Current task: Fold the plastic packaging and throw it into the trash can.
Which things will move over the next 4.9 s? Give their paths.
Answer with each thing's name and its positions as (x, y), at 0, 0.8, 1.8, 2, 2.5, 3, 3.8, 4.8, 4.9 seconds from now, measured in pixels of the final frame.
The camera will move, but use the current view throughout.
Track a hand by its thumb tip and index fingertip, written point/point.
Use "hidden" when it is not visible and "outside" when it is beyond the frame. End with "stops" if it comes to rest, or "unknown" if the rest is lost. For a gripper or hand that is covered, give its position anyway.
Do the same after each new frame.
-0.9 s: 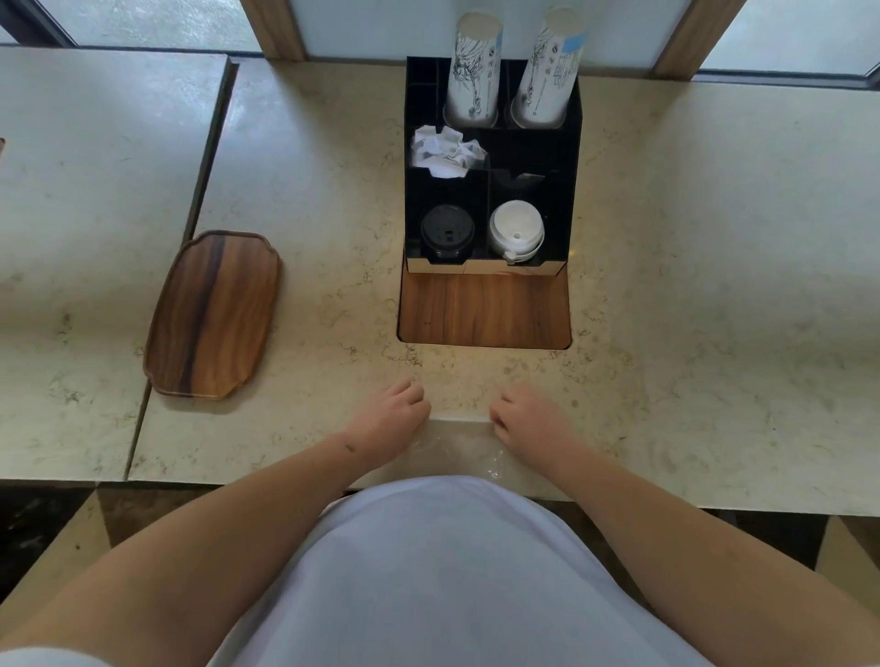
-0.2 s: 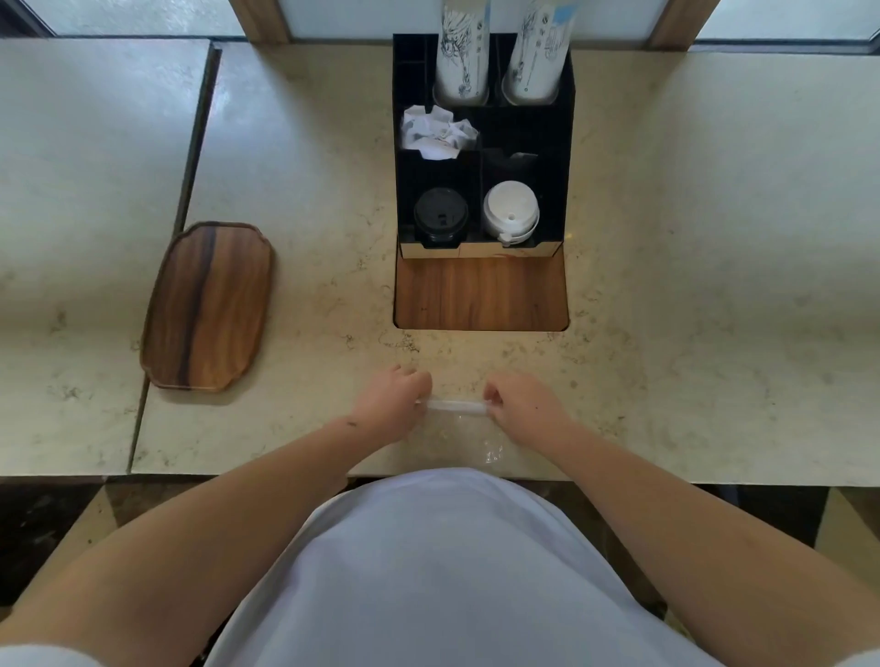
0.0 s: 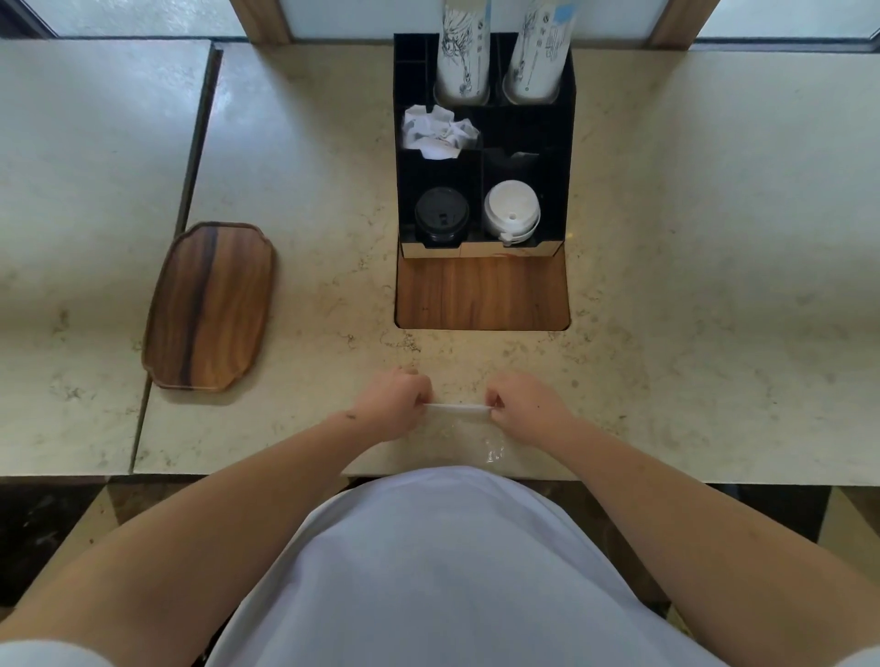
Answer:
clear plastic packaging: (458, 432) (456, 436) (457, 440) (457, 440) (454, 442) (455, 449) (456, 445) (474, 424) (482, 420)
left hand: (417, 400)/(424, 403) (421, 413)/(417, 416) (418, 427)/(414, 430) (421, 421)/(415, 420) (413, 415)/(417, 417) (398, 442)/(403, 442) (419, 424)/(422, 421) (468, 415)/(468, 422) (480, 414)/(475, 421)
right hand: (495, 404)/(489, 406) (486, 416)/(490, 417) (498, 434)/(496, 429) (487, 422)/(493, 423) (491, 421)/(490, 421) (503, 438)/(496, 435) (488, 432)/(490, 432) (475, 424)/(480, 423) (475, 423)/(483, 430)

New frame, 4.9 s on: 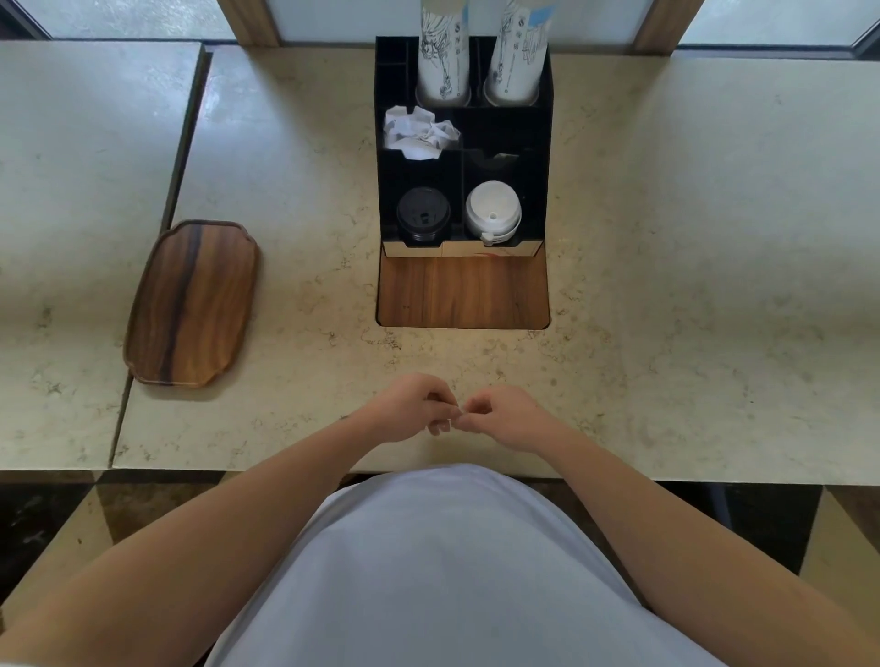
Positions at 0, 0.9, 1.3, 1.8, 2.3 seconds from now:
clear plastic packaging: (458, 417) (541, 451) (592, 517) (726, 565) (841, 612)
left hand: (456, 411)/(451, 417) (518, 428)/(516, 433) (581, 473)/(571, 481) (727, 524)/(700, 517) (826, 545)/(829, 559)
right hand: (451, 419)/(459, 427) (562, 466)/(555, 483) (614, 557)/(599, 553) (746, 611)/(736, 612) outside/(854, 662)

